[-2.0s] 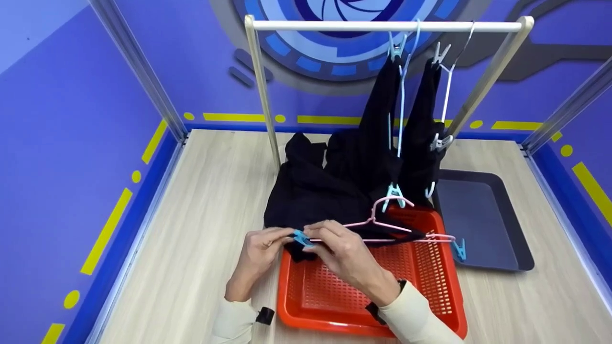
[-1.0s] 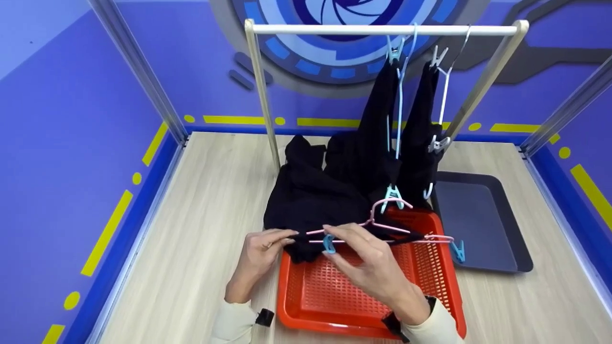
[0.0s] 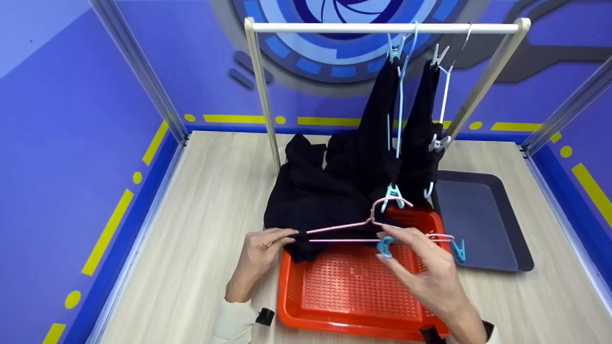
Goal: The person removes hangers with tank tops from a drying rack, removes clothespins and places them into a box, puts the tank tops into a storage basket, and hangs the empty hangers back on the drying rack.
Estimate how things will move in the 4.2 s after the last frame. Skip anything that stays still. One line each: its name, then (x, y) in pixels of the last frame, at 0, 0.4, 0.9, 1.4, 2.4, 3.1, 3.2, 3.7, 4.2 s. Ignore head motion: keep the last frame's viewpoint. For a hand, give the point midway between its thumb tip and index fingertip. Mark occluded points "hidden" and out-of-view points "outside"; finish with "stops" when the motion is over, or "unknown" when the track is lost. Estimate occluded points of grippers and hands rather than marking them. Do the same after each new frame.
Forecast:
blue clothespin: (385, 247) (404, 243) (442, 233) (467, 221) (496, 217) (493, 229) (493, 232) (493, 243) (489, 250)
right hand: (384, 246) (404, 246) (442, 237) (467, 225) (495, 217) (495, 230) (494, 232) (496, 242) (493, 250)

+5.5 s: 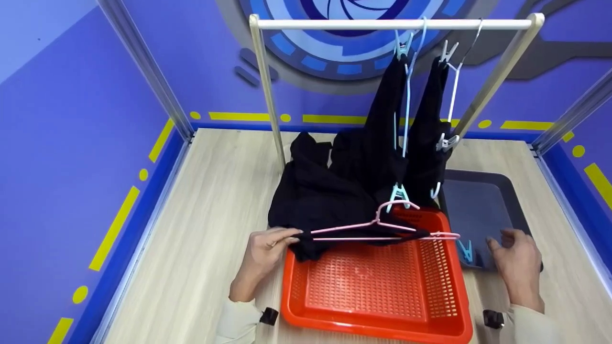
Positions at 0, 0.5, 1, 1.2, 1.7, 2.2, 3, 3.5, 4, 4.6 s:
pink hanger: (377, 228) (376, 229) (377, 229) (377, 228) (377, 229) (377, 231) (378, 231) (388, 229) (397, 229) (404, 228)
left hand: (303, 239) (303, 239) (303, 240) (304, 240) (303, 239) (303, 236) (308, 238) (295, 235) (282, 233) (283, 231)
right hand: (499, 238) (467, 218) (416, 228) (404, 229) (395, 232) (395, 233) (394, 234) (405, 232) (415, 232) (419, 230)

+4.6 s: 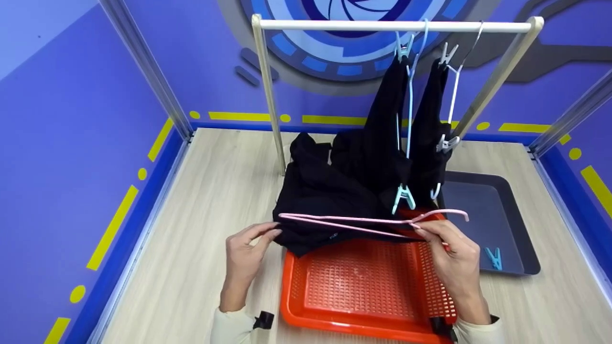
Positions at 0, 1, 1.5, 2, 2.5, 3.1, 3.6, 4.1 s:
pink hanger: (404, 228) (393, 231) (380, 238) (374, 235) (367, 234) (353, 235) (316, 234) (284, 213)
left hand: (284, 231) (300, 231) (313, 243) (308, 242) (304, 241) (290, 245) (258, 253) (234, 248)
right hand: (419, 230) (409, 234) (397, 239) (404, 236) (414, 238) (427, 236) (428, 238) (422, 242)

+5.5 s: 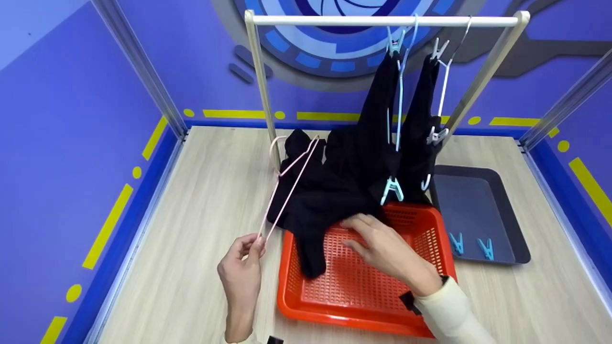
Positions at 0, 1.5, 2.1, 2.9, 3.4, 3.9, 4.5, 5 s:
black tank top: (316, 203) (310, 191) (311, 196) (308, 192) (309, 188) (315, 198) (320, 216) (322, 217)
right hand: (344, 236) (326, 182) (322, 233) (303, 209) (319, 196) (323, 214) (303, 214) (310, 207)

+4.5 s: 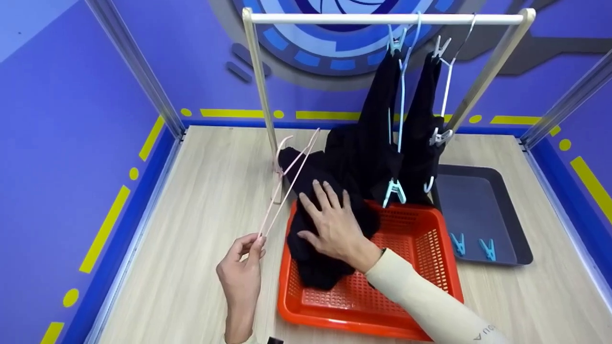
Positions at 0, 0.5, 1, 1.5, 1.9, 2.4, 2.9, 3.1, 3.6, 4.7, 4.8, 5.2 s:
black tank top: (320, 218) (323, 219) (320, 217) (326, 224) (327, 232) (330, 243) (328, 245) (327, 245) (330, 236) (331, 243) (331, 244) (339, 245)
right hand: (303, 216) (311, 208) (317, 199) (325, 227) (320, 225) (306, 211) (315, 205) (322, 212) (324, 234) (325, 210) (324, 217) (327, 245)

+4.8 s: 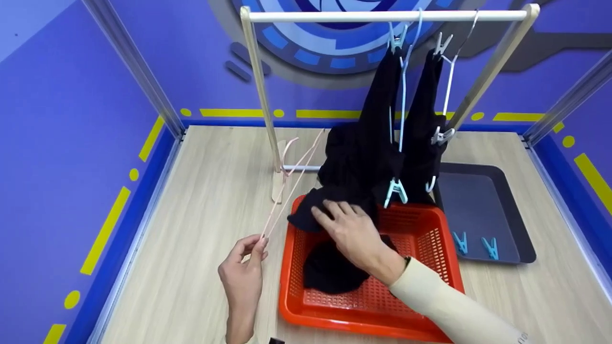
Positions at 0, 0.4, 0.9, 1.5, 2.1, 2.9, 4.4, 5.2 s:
pink hanger: (292, 181) (293, 181) (295, 181) (294, 181) (293, 181) (293, 181) (278, 104) (275, 67)
black tank top: (333, 245) (340, 245) (337, 255) (345, 255) stops
left hand: (269, 240) (271, 240) (272, 239) (272, 240) (272, 239) (271, 239) (251, 163) (255, 132)
right hand: (325, 218) (329, 245) (334, 259) (381, 242) (446, 233) (452, 242) stops

